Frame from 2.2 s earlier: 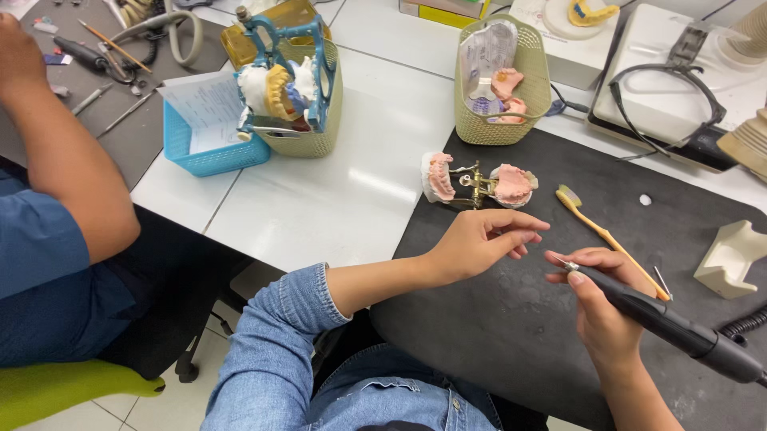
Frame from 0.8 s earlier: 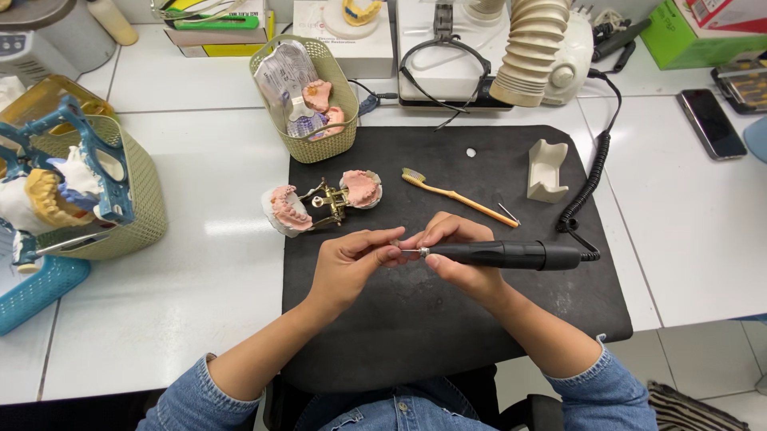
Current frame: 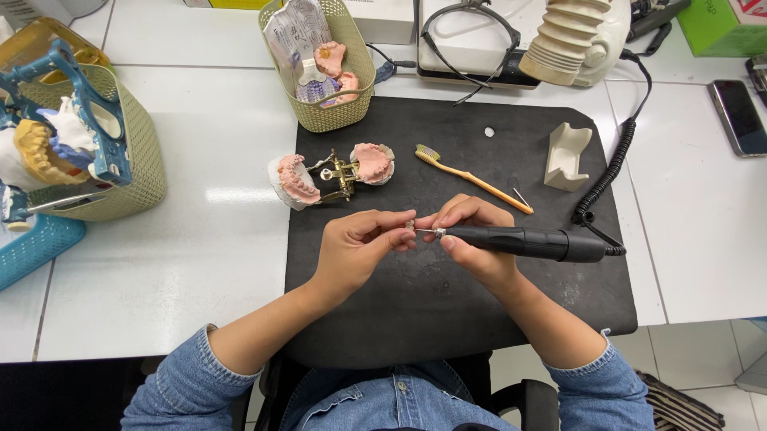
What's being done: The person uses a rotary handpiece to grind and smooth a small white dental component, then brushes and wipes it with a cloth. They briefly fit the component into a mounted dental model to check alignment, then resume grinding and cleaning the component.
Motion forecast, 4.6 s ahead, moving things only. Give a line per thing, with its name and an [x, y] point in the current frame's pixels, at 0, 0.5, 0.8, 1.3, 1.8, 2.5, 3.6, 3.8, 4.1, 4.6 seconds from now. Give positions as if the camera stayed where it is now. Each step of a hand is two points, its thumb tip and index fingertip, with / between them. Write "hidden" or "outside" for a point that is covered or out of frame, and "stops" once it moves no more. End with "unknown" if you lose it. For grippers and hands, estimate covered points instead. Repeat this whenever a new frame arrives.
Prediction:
left hand: [404, 233]/[412, 216] [407, 239]/[416, 222] [409, 241]/[417, 224] [407, 241]/[415, 223] [409, 241]/[416, 224] [409, 239]/[413, 225] [410, 240]/[414, 226] stops

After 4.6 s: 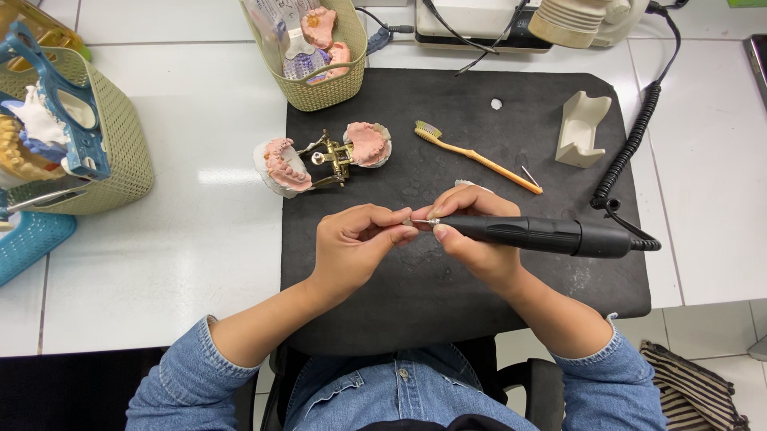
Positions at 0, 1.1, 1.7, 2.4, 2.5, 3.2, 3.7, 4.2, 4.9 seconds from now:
black rotary handpiece: [533, 233] [533, 231] [532, 237] [533, 234] [532, 235] [527, 245] stops

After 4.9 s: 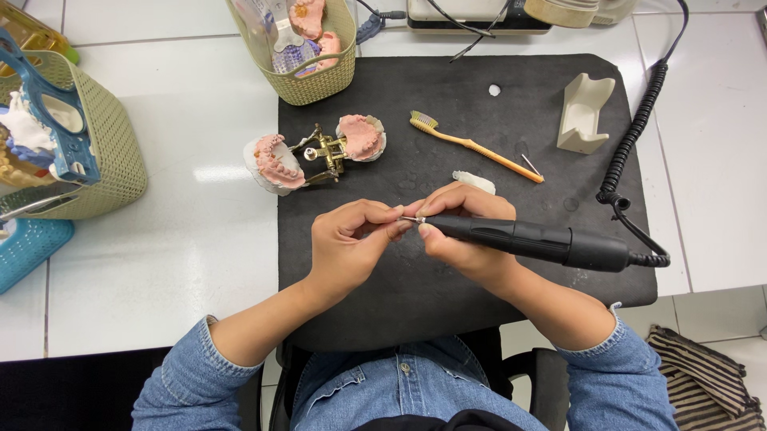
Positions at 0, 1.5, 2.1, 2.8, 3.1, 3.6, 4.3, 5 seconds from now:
black rotary handpiece: [525, 239] [526, 244] [526, 247] [527, 249] [526, 248] [546, 222] [530, 231] [533, 235]
left hand: [403, 225]/[401, 216] [398, 224]/[400, 215] [402, 225]/[400, 218] [399, 225]/[402, 219] [398, 224]/[399, 217] [396, 219]/[403, 195] [402, 225]/[406, 202] [394, 216]/[402, 192]
right hand: [424, 228]/[428, 214] [423, 228]/[428, 218] [424, 230]/[427, 218] [424, 232]/[429, 219] [425, 231]/[430, 219] [448, 212]/[449, 201] [434, 221]/[436, 207] [437, 222]/[439, 208]

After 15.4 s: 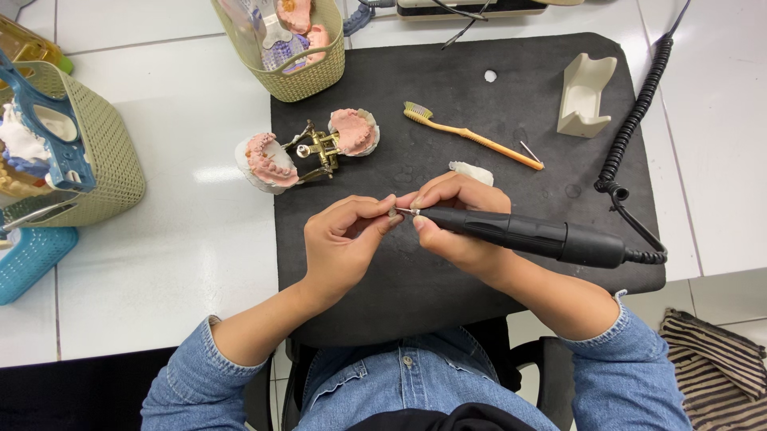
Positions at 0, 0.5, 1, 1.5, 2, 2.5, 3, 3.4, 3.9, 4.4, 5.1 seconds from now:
black rotary handpiece: [521, 233] [521, 236] [522, 234] [519, 230] [520, 227] [522, 215] [523, 220] [522, 225] [521, 222] [526, 216] [655, 64]
small white dental crown: [392, 212] [392, 211] [392, 211] [391, 210] [391, 210] [390, 211] [391, 211] [391, 209] [391, 209] [388, 204] [409, 219]
left hand: [392, 218]/[395, 203] [390, 219]/[393, 204] [390, 218]/[393, 205] [387, 217]/[392, 202] [388, 217]/[393, 202] [388, 218]/[393, 203] [390, 216]/[395, 202] [390, 215]/[395, 202] [389, 214]/[395, 200] [387, 214]/[394, 189] [402, 221]/[414, 208]
right hand: [419, 219]/[423, 207] [417, 219]/[421, 207] [418, 219]/[422, 207] [418, 218]/[420, 206] [418, 215]/[420, 203] [423, 211]/[425, 201] [420, 212]/[421, 202] [420, 216]/[422, 202] [420, 214]/[422, 202] [429, 210]/[431, 198] [579, 69]/[583, 106]

